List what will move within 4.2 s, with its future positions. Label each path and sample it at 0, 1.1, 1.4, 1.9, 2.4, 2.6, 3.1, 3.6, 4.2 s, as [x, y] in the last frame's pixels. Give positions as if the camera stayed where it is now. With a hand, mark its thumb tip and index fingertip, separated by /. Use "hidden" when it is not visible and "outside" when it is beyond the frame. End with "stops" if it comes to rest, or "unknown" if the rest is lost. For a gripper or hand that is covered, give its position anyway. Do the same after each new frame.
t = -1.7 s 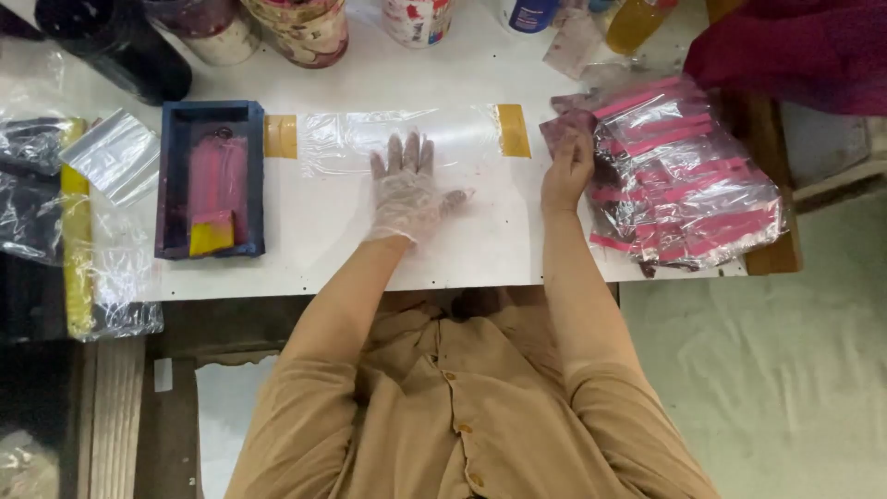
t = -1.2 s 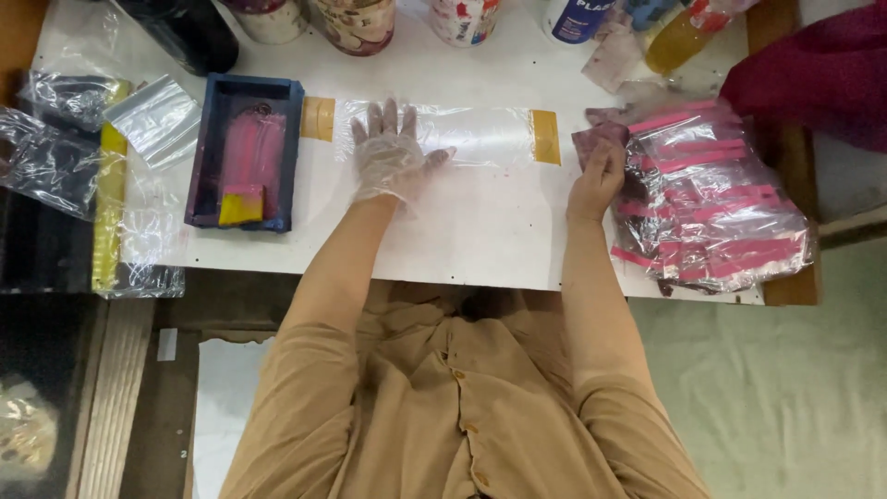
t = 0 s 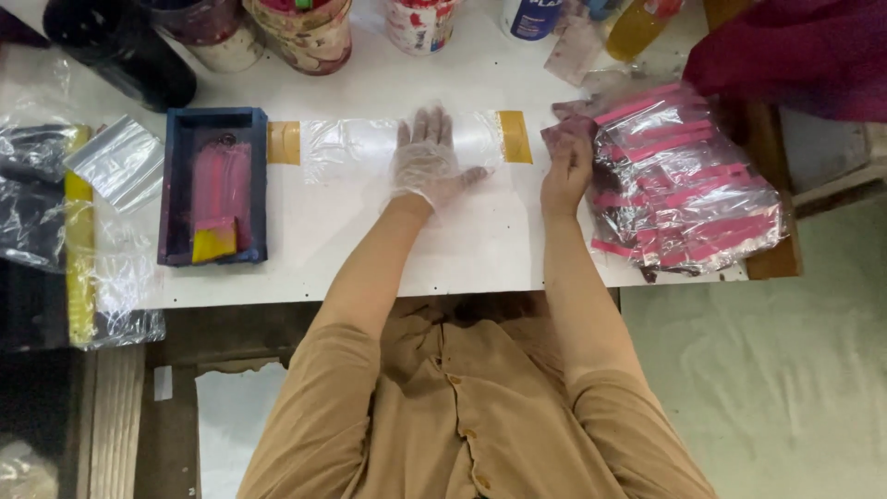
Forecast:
left hand: [486, 174]/[449, 116] [525, 174]/[505, 116] [516, 172]/[485, 124] [384, 158]/[337, 125] [384, 160]/[332, 127] [394, 171]/[347, 135] [508, 177]/[478, 119] [512, 161]/[493, 108] [440, 178]/[393, 128]

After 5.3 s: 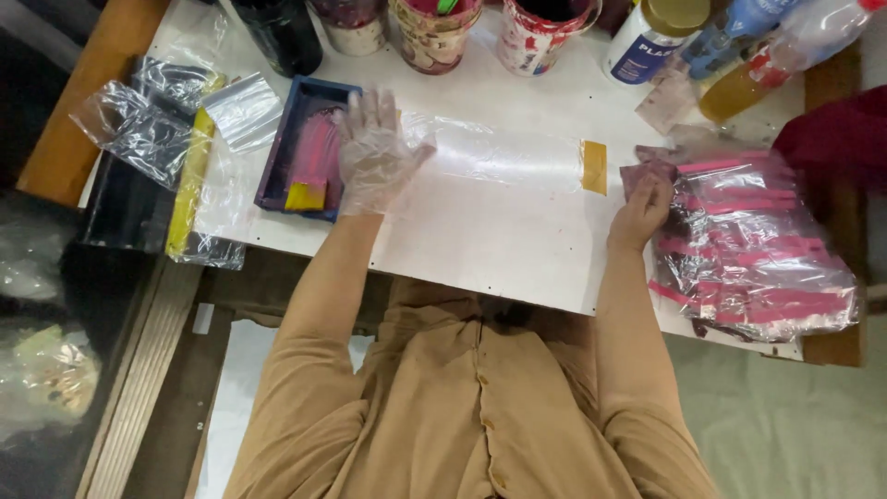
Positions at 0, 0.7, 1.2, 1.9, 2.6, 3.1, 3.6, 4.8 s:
blue screen-printing frame: [313, 148] [315, 146] [377, 138] [534, 151] [548, 159] [542, 157] [559, 167] [563, 170]
left hand: [434, 139]/[385, 87] [332, 172]/[295, 107] [378, 150]/[357, 94] [548, 146]/[489, 123] [533, 230]/[525, 155] [520, 217]/[507, 151] [530, 233]/[526, 161] [524, 208]/[526, 178]
right hand: [653, 176]/[645, 173] [579, 183]/[590, 177] [614, 192]/[618, 187] [550, 225]/[569, 198] [576, 222]/[588, 201] [578, 216]/[588, 192] [588, 227]/[591, 214] [598, 223]/[604, 207]

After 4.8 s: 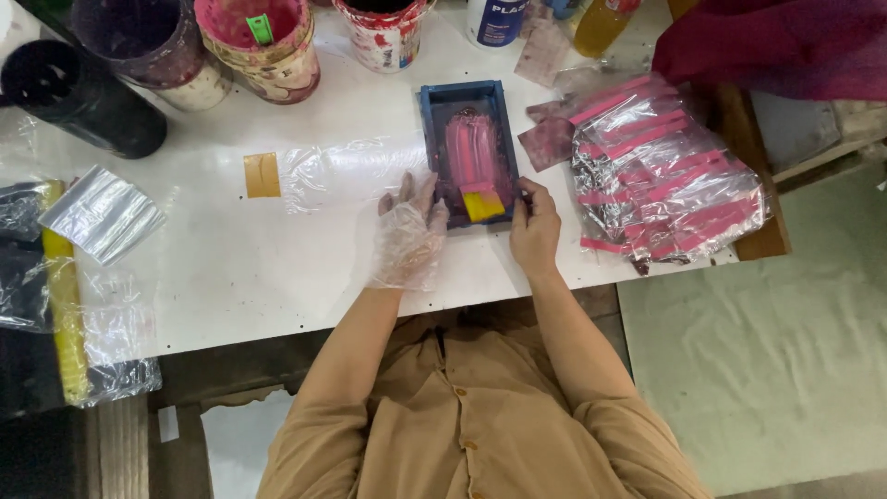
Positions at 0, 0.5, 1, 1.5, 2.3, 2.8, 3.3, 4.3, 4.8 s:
yellow squeegee: [482, 204] [482, 204] [477, 211] [472, 210] [466, 143] [461, 181] [474, 133] [449, 94] [474, 170]
left hand: [443, 210]/[436, 178] [449, 210]/[442, 179] [440, 195]/[436, 125] [435, 174]/[442, 122] [436, 176]/[444, 127] [432, 170]/[441, 124] [434, 166]/[441, 123] [423, 153]/[437, 114] [447, 205]/[433, 123]
right hand: [520, 199]/[520, 182] [521, 197]/[525, 181] [481, 230]/[475, 204] [486, 222]/[489, 210] [489, 138]/[488, 137] [482, 181]/[479, 183] [490, 126]/[485, 114] [487, 135]/[486, 139] [510, 199]/[502, 192]

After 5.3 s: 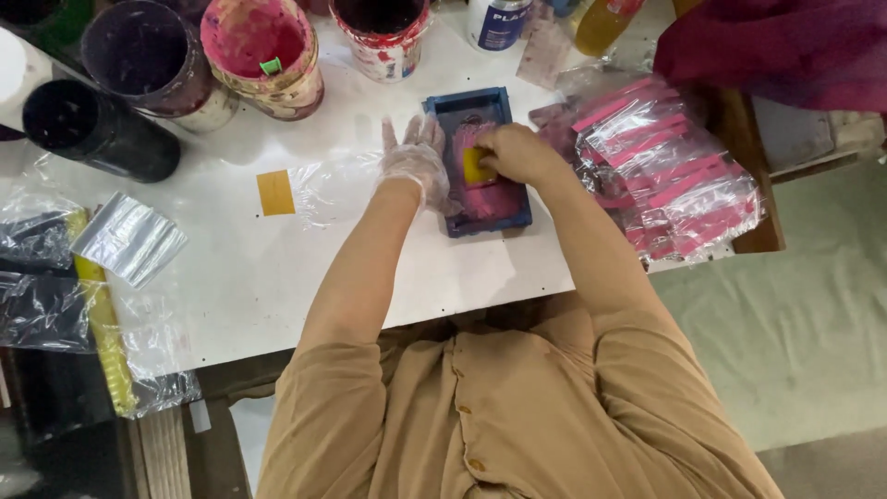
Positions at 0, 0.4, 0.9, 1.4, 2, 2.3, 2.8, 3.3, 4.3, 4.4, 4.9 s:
yellow squeegee: [477, 165] [479, 123] [473, 182] [472, 131] [473, 177] [477, 203] [471, 131] [480, 203] stops
left hand: [444, 186]/[445, 128] [441, 188]/[445, 129] [442, 185]/[444, 130] [443, 188]/[444, 126] [449, 200]/[444, 128] [457, 203]/[442, 128] [455, 210]/[442, 128] stops
right hand: [480, 164]/[481, 155] [484, 126]/[483, 113] [486, 182]/[483, 187] [484, 128]/[483, 136] [487, 174]/[486, 185] [497, 205]/[493, 210] [477, 130]/[482, 138] [498, 203]/[497, 210] [493, 201]/[495, 209] stops

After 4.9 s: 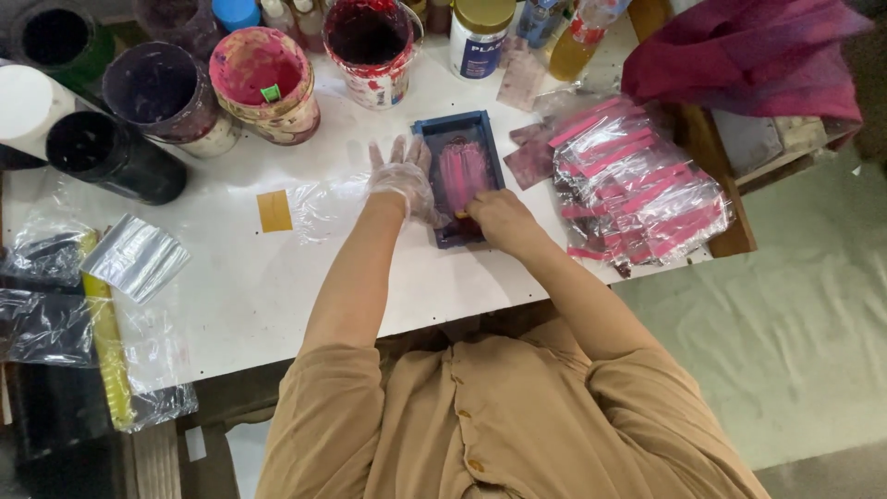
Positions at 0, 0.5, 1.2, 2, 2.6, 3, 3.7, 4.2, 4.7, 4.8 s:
yellow squeegee: [464, 213] [463, 151] [463, 205] [464, 176] [480, 227] stops
left hand: [442, 224]/[428, 148] [435, 208]/[430, 147] [433, 197]/[432, 146] [431, 193]/[432, 145] [406, 190]/[369, 152] [388, 161]/[361, 144] [399, 164]/[365, 144] stops
right hand: [479, 215]/[477, 220] [474, 156]/[473, 156] [475, 203]/[472, 209] [476, 172]/[475, 179] [491, 240]/[492, 212] [502, 195]/[507, 183] [495, 195]/[503, 184] stops

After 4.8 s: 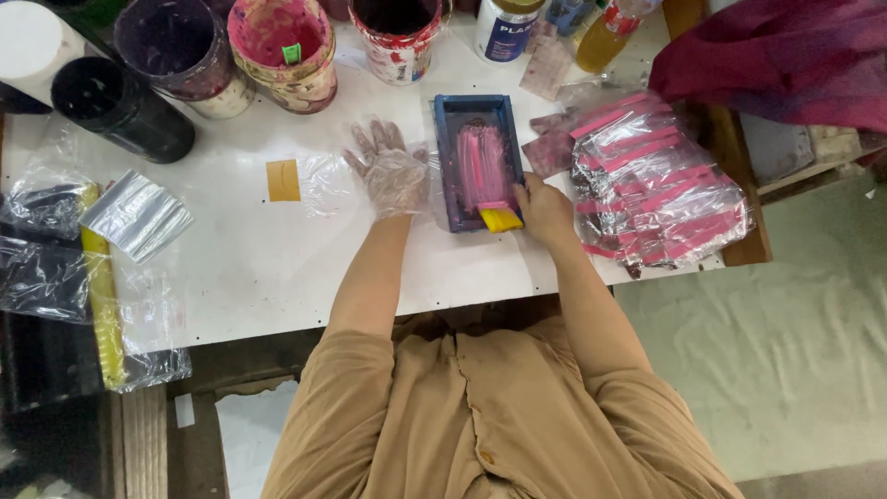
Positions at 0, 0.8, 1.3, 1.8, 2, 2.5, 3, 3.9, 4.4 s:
blue screen-printing frame: [481, 164] [524, 130] [491, 148] [423, 173] [426, 168] stops
left hand: [422, 149]/[389, 125] [419, 144]/[388, 124] [399, 162]/[393, 166] [400, 200]/[386, 209] [405, 194]/[393, 207] [410, 185]/[399, 201] stops
right hand: [516, 188]/[523, 180] [551, 171]/[548, 169] [526, 180]/[530, 173] [459, 198]/[467, 183] [465, 192]/[473, 178] [497, 210]/[497, 197] [497, 212]/[495, 200] [505, 209]/[503, 206] [503, 209]/[504, 207]

